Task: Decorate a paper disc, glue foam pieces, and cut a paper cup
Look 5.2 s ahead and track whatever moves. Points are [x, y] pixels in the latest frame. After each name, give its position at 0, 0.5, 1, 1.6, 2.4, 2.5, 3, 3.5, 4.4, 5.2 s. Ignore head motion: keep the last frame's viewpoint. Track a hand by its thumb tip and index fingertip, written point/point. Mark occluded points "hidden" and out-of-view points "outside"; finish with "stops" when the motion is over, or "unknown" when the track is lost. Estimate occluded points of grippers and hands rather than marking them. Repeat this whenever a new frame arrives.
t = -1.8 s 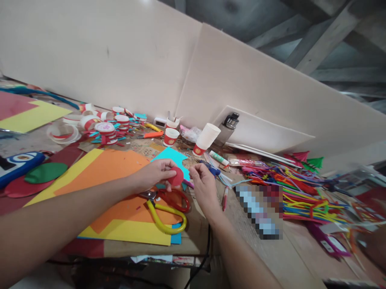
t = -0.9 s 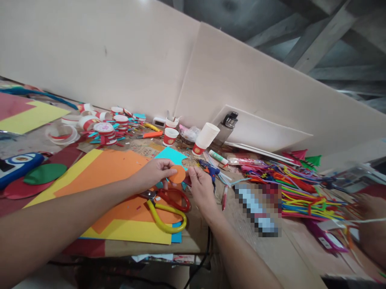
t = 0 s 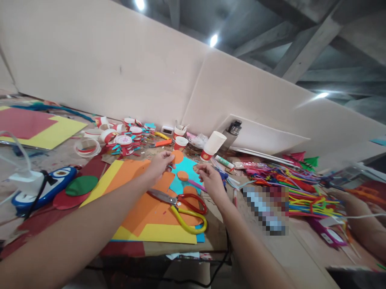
red and orange foam disc: [177, 157] [187, 172] [186, 168] [181, 166] [184, 168] [184, 168] [186, 170] [189, 172] [180, 164] [182, 164]
red and orange foam disc: [183, 176] hidden hidden hidden hidden hidden hidden hidden hidden [196, 163]
left hand: [178, 156]/[174, 158] [189, 170]/[188, 166] [191, 176]/[190, 166] [183, 161]/[186, 161] [189, 167]/[188, 171] [190, 166]/[189, 170] [190, 169]/[186, 171] [190, 168]/[187, 172] [182, 160]/[177, 163] [185, 164]/[182, 162]
right hand: [198, 170]/[196, 170] [192, 165]/[194, 176] [197, 163]/[192, 170] [185, 176]/[185, 173] [187, 172]/[185, 170] [187, 172]/[185, 171] [191, 170]/[188, 174] [195, 168]/[194, 176] [185, 173]/[185, 178] [199, 165]/[197, 169]

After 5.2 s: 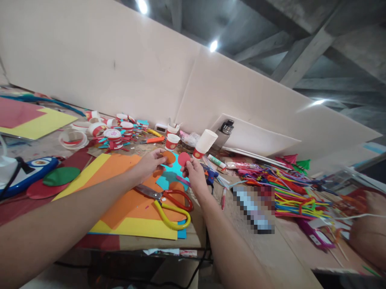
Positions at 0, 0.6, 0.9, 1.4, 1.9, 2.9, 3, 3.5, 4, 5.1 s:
red and orange foam disc: [169, 158] [175, 165] [178, 167] [174, 163] [171, 163] [171, 163] [171, 164] [174, 161] [174, 159] [170, 162]
red and orange foam disc: [184, 159] [180, 161] [180, 165] [176, 159] [175, 159] [175, 161] [175, 161] [178, 161] [183, 159] [184, 160]
left hand: [171, 158]/[170, 156] [176, 162]/[179, 162] [178, 168]/[180, 165] [178, 167]/[179, 159] [177, 168]/[180, 158] [177, 168]/[180, 158] [176, 167]/[179, 158] [174, 162]/[178, 155] [173, 158]/[178, 155] [169, 160]/[170, 160]
right hand: [186, 160]/[186, 164] [183, 163]/[181, 165] [182, 164]/[180, 162] [178, 168]/[176, 157] [173, 171]/[175, 158] [172, 171]/[174, 159] [172, 170]/[175, 158] [176, 167]/[177, 156] [183, 162]/[179, 157] [188, 161]/[185, 167]

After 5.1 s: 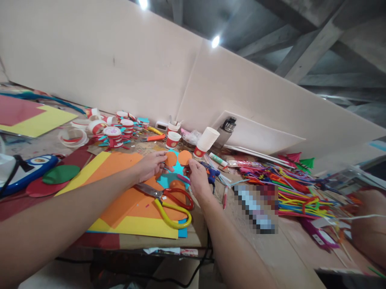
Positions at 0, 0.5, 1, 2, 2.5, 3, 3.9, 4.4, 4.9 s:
red and orange foam disc: [171, 160] [171, 159] [165, 156] [163, 154] [163, 153] [162, 154] [166, 150] [168, 149] [171, 154]
red and orange foam disc: [185, 158] [184, 158] [183, 159] [174, 167] [169, 172] stops
blue hot glue gun: [213, 172] [213, 172] [213, 172] [213, 172] [211, 169] [206, 166] [190, 158] [194, 156] [195, 156]
left hand: [170, 158]/[170, 158] [172, 162]/[173, 154] [167, 152]/[176, 150] [166, 158]/[165, 150] [166, 156]/[166, 151] [161, 150]/[169, 150] [163, 150]/[170, 148] [163, 146]/[171, 145] [168, 150]/[172, 149]
right hand: [189, 159]/[186, 165] [188, 159]/[186, 166] [187, 159]/[185, 166] [184, 164]/[181, 165] [207, 169]/[213, 170] unknown

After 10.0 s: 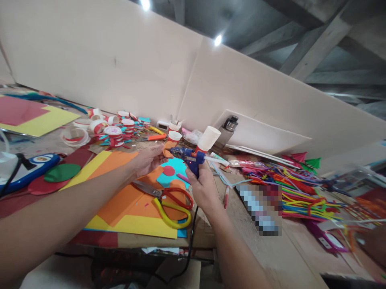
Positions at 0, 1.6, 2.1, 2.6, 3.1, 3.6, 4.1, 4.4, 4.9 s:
red and orange foam disc: [169, 149] [162, 144] [166, 148] [165, 148] [165, 148] [166, 148] [166, 149] [167, 149] [169, 152]
red and orange foam disc: [169, 171] [169, 171] [169, 171] [169, 171] [169, 171] [169, 171] [169, 171] [172, 173] [183, 157]
blue hot glue gun: [191, 157] [214, 161] [212, 166] [208, 164] [212, 170] stops
right hand: [188, 168]/[187, 154] [210, 165]/[210, 168] [209, 167]/[214, 174] [207, 165]/[211, 164] [166, 174]/[173, 170] [178, 166]/[182, 160] [176, 170]/[176, 172] [171, 175]/[172, 171] [191, 155]/[188, 159]

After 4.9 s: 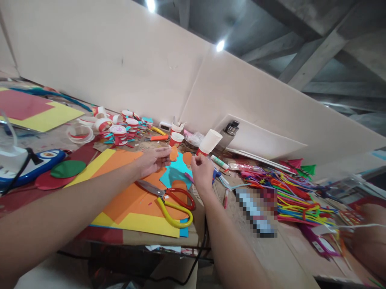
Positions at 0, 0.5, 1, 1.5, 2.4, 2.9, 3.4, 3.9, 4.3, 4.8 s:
red and orange foam disc: [173, 153] [177, 157] [175, 156] [176, 158] [177, 157] [178, 158] [179, 156] [179, 156] [182, 159] [182, 159]
red and orange foam disc: [188, 158] [181, 157] [179, 156] [180, 158] [181, 157] [182, 158] [181, 156] [182, 156] [184, 159] [184, 160]
left hand: [172, 151]/[173, 151] [176, 156]/[179, 153] [176, 156]/[180, 153] [176, 155]/[181, 155] [176, 161]/[181, 150] [177, 159]/[181, 148] [175, 152]/[177, 153] [179, 158]/[177, 158] [182, 161]/[179, 163] [182, 160]/[181, 161]
right hand: [194, 157]/[191, 160] [184, 159]/[180, 162] [177, 162]/[176, 164] [175, 163]/[181, 147] [176, 164]/[180, 149] [176, 163]/[179, 149] [180, 160]/[179, 155] [182, 159]/[180, 157] [185, 158]/[183, 162] [184, 158]/[184, 163]

